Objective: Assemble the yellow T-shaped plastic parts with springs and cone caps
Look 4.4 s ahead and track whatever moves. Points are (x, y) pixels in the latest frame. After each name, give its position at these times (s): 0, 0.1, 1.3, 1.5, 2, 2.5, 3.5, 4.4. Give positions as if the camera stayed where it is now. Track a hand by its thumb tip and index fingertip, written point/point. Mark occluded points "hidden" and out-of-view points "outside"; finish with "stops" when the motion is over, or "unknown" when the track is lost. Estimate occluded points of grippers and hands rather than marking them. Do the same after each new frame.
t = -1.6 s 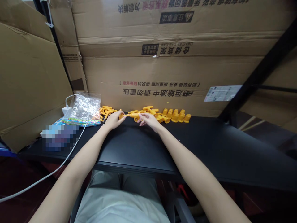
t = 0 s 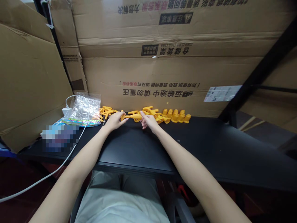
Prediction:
yellow T-shaped handle with metal spiral: (124, 116) (124, 116) (124, 117) (124, 117) (147, 101) (147, 109) hidden hidden
yellow cone cap: (137, 116) (137, 116) (136, 116) (136, 116) (158, 108) (158, 113) hidden hidden
left hand: (127, 119)/(126, 116) (127, 119)/(126, 116) (126, 119)/(125, 115) (126, 120)/(125, 115) (126, 120)/(124, 108) (126, 120)/(126, 111) (124, 121)/(125, 121) (110, 118)/(111, 115)
right hand: (139, 110)/(141, 120) (139, 110)/(141, 120) (137, 115)/(135, 115) (136, 115)/(136, 115) (153, 107)/(158, 105) (158, 116)/(157, 112) (171, 117)/(168, 117) (169, 114)/(168, 112)

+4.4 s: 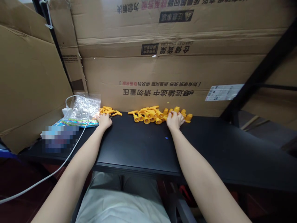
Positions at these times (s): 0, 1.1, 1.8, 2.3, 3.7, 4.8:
yellow T-shaped handle with metal spiral: (105, 113) (114, 111) (116, 113) (122, 116) stops
yellow cone cap: (176, 111) (140, 112) (137, 117) stops
left hand: (110, 118)/(111, 115) (118, 113)/(119, 113) (117, 116)/(118, 116) (121, 117)/(122, 115) stops
right hand: (170, 114)/(169, 112) (141, 117)/(138, 109) (139, 120)/(136, 115) (138, 120)/(134, 116) (138, 112)/(138, 114) (136, 112)/(138, 118)

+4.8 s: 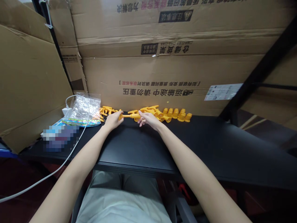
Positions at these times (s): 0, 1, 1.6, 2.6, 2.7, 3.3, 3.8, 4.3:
right hand: (136, 111)/(138, 118) (137, 110)/(140, 117) (133, 118)/(135, 114) (135, 113)/(136, 119) stops

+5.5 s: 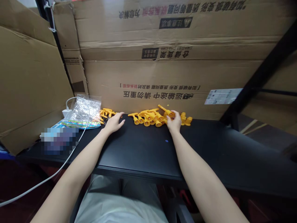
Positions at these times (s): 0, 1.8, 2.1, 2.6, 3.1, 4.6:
yellow T-shaped handle with metal spiral: (162, 108) (158, 113) (158, 113) hidden hidden hidden
yellow cone cap: (171, 114) (166, 119) (166, 119) hidden hidden hidden
yellow T-shaped handle with metal spiral: hidden hidden hidden (106, 114) (105, 113) (120, 121)
yellow cone cap: hidden (175, 115) (176, 112) (170, 108) (164, 106) (145, 111)
left hand: (123, 120)/(124, 114) (124, 124)/(125, 125) (113, 121)/(116, 119) (109, 122)/(113, 118) (109, 114)/(111, 113) (123, 121)/(122, 122)
right hand: (167, 116)/(170, 111) (173, 113)/(168, 114) (171, 113)/(169, 111) (165, 111)/(164, 107) (159, 110)/(158, 105) (144, 116)/(145, 111)

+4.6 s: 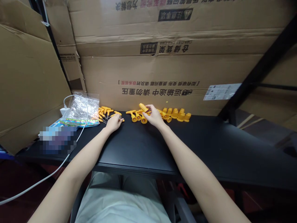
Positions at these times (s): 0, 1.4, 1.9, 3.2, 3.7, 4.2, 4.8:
yellow cone cap: (144, 108) (137, 118) (135, 117) stops
left hand: (122, 119)/(121, 119) (124, 121)/(123, 123) (126, 118)/(126, 118) (121, 118)/(122, 113) (122, 118)/(123, 114) stops
right hand: (143, 113)/(144, 108) (140, 121)/(137, 117) (138, 121)/(135, 116) (137, 120)/(136, 113) (139, 111)/(138, 114) (139, 111)/(140, 118) (138, 113)/(140, 117)

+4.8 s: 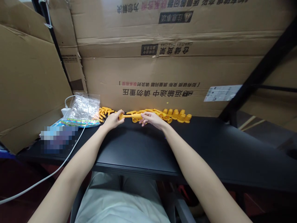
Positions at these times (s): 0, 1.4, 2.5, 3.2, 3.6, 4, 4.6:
yellow T-shaped handle with metal spiral: (123, 116) (124, 116) (122, 117) (123, 117) (123, 116) (138, 104) (151, 109)
yellow cone cap: (137, 116) (137, 116) (135, 115) (135, 116) (135, 115) (151, 107) (158, 112)
right hand: (139, 114)/(140, 117) (138, 110)/(139, 120) (137, 117)/(137, 113) (137, 113)/(138, 117) (137, 112)/(137, 115) (152, 105)/(152, 107) (156, 115)/(156, 109)

